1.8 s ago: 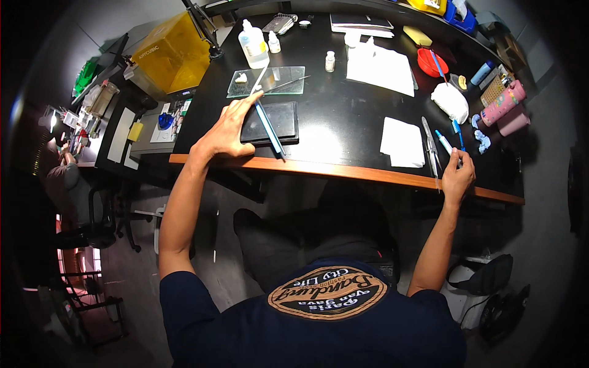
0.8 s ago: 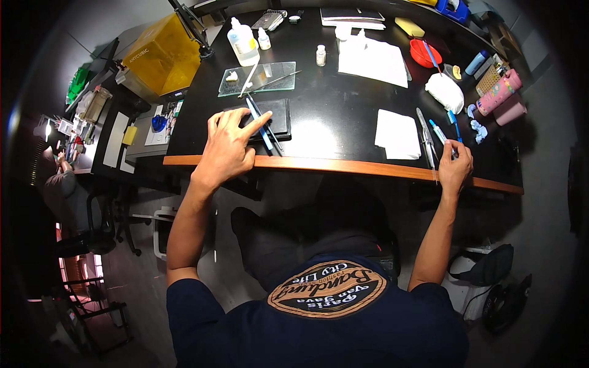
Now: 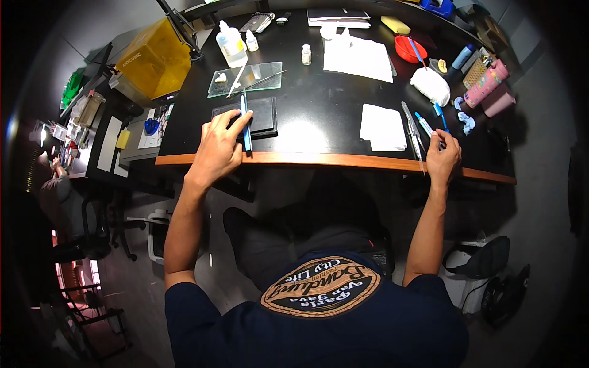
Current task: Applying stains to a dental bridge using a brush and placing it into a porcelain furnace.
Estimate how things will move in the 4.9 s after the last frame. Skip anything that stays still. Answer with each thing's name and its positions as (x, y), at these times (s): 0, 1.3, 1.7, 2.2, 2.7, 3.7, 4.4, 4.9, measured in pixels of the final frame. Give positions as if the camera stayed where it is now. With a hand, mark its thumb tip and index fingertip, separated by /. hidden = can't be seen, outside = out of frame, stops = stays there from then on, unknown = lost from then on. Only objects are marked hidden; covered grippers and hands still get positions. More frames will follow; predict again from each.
light blue handled brush: (246, 126) (248, 145) stops
thin dark handled brush: (249, 126) (205, 149) (205, 149) hidden hidden hidden hidden hidden
folded white tissue: (383, 128) (344, 126) (254, 106) (244, 122) stops
thin metal instrument: (263, 80) (263, 80) (263, 80) (263, 80) (258, 80) (274, 135) (268, 143) (268, 143)
blue toothbrush: (444, 122) (447, 135) stops
left hand: (232, 141)/(249, 110) (208, 131)/(209, 119) (210, 130)/(211, 119) (213, 129)/(211, 121) (214, 125)/(212, 119) (229, 125)/(223, 116) (198, 124)/(206, 133) (228, 364)/(292, 344)
right hand: (436, 130)/(438, 129) (358, 113)/(355, 97) (272, 101)/(273, 82) (279, 73)/(273, 69) (282, 67)/(277, 66) (273, 98)/(269, 97) (324, 126)/(330, 128) (359, 123)/(367, 136)

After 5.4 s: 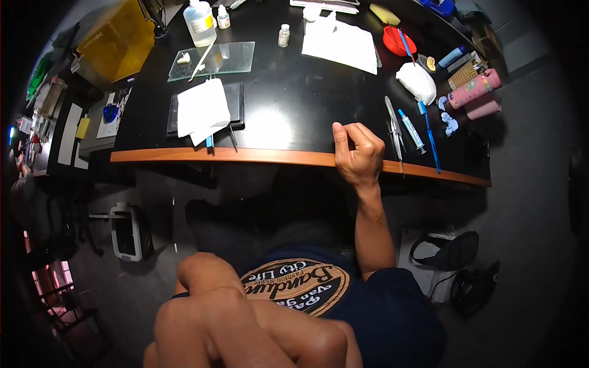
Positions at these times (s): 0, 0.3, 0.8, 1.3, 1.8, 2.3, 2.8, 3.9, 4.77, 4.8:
left hand: outside outside outside outside outside/(460, 309) outside (328, 365)/(355, 358) (255, 194)/(250, 193) (264, 200)/(260, 193) (265, 199)/(260, 192)
right hand: (335, 121)/(343, 135) (333, 124)/(340, 136) (332, 124)/(341, 138) (333, 124)/(340, 137) (333, 127)/(342, 141) (332, 128)/(339, 141) (331, 128)/(340, 140) (329, 130)/(336, 138) (349, 142)/(355, 132) (348, 142)/(355, 133)

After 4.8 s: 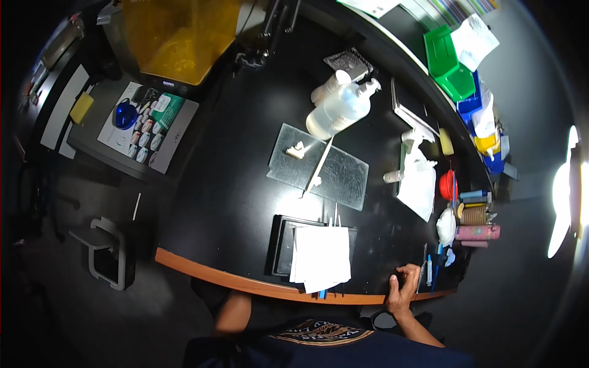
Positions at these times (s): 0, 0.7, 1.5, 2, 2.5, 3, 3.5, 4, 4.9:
plain pink tumbler: (474, 244) (474, 244) (474, 244) (474, 244) (474, 244) (474, 244) (470, 227) (486, 253) (391, 360)
round pink tumbler lid: (487, 244) (487, 244) (487, 244) (487, 244) (487, 244) (487, 244) (480, 225) (497, 252) (403, 364)
left hand: (278, 271)/(271, 259) (273, 244)/(263, 229) (266, 254)/(266, 247) (280, 252)/(280, 247) (328, 300)/(326, 295) (367, 323)/(351, 328) outside/(427, 366) outside outside/(413, 356)
right hand: (393, 275)/(399, 269) (393, 271)/(392, 272) outside outside outside (475, 251)/(480, 248) (471, 216)/(479, 220) (489, 244)/(495, 245) (410, 329)/(408, 303)

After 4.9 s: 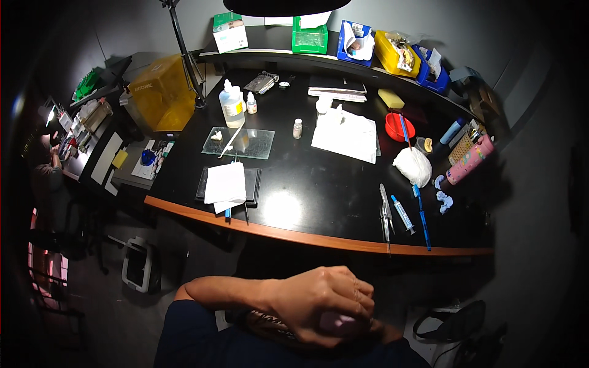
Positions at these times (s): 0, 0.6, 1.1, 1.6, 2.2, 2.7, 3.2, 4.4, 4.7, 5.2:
plain pink tumbler: (345, 328) (353, 286) (358, 252) (362, 253) (363, 250) (370, 247) (385, 221) (456, 243) (468, 228) (482, 223)
round pink tumbler lid: (337, 321) (363, 281) (367, 231) (370, 234) (376, 229) (380, 222) (386, 208) (340, 226) (338, 223) (344, 218)
left hand: (339, 337)/(365, 315) (372, 283)/(379, 256) (343, 248)/(366, 220) (340, 248)/(367, 211) (351, 252)/(377, 210) (367, 243)/(366, 200) (387, 231)/(360, 196) (327, 252)/(346, 217) (333, 248)/(343, 212) (337, 245)/(347, 209)
right hand: (355, 272)/(347, 238) (359, 245)/(342, 228) (312, 255)/(348, 208) (313, 252)/(352, 204) (321, 251)/(357, 203) (320, 248)/(363, 200) (325, 239)/(355, 193) (461, 290)/(496, 239) (479, 294)/(525, 234) (496, 301)/(546, 241)

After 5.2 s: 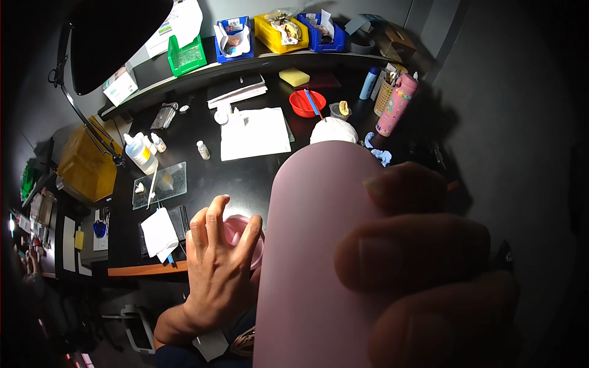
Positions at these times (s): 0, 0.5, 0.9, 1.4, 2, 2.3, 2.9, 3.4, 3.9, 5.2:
plain pink tumbler: (318, 258) (306, 268) (307, 265) (304, 234) (312, 268) (309, 271) (313, 276) (322, 279) hidden (421, 114)
round pink tumbler lid: (240, 241) (241, 211) (247, 284) (201, 224) (293, 243) (291, 256) (296, 259) (314, 269) hidden (429, 104)
left hand: (265, 258)/(256, 221) (252, 229)/(247, 188) (263, 306)/(255, 256) (239, 240)/(221, 168) (309, 266)/(300, 210) (308, 270)/(303, 222) (291, 283)/(296, 237) (320, 302)/(336, 277) (319, 348)/(344, 330) (246, 234)/(245, 226)
right hand: (404, 341)/(482, 277) (391, 339)/(458, 274) (351, 315)/(375, 234) (287, 261)/(303, 202) (268, 278)/(282, 215) (272, 277)/(279, 230) (275, 290)/(291, 230) (295, 294)/(292, 258) (329, 308)/(315, 273) (413, 107)/(423, 102)

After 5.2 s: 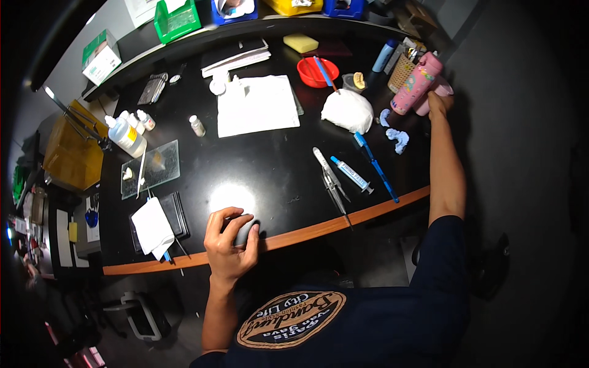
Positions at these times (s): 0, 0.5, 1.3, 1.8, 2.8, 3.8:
folded white tissue: (152, 227) (152, 227) (152, 227) (152, 227) (152, 227) (142, 221)
plain pink tumbler: (436, 95) (437, 99) (425, 103) stops
metal calipers: (330, 181) (330, 181) (330, 181) (312, 153) (322, 165) (322, 165)
syringe with blue tip: (352, 175) (352, 175) (352, 175) (324, 151) stops
blue toothbrush: (376, 167) (376, 167) (376, 167) (338, 140) (344, 159) (344, 159)
yellow dental model with bridge: (359, 80) (359, 80) (359, 80) (359, 80) (374, 66) (356, 64)
left hand: (251, 223)/(249, 214) (255, 224)/(251, 217) (254, 234)/(250, 226) (256, 232)/(251, 225) (190, 228)/(143, 217) (174, 225)/(144, 197)
right hand: (428, 87)/(438, 83) (438, 90)/(449, 88) (331, 194)/(354, 160) (324, 151)/(333, 132) (371, 70)/(376, 70) (355, 69)/(359, 66)

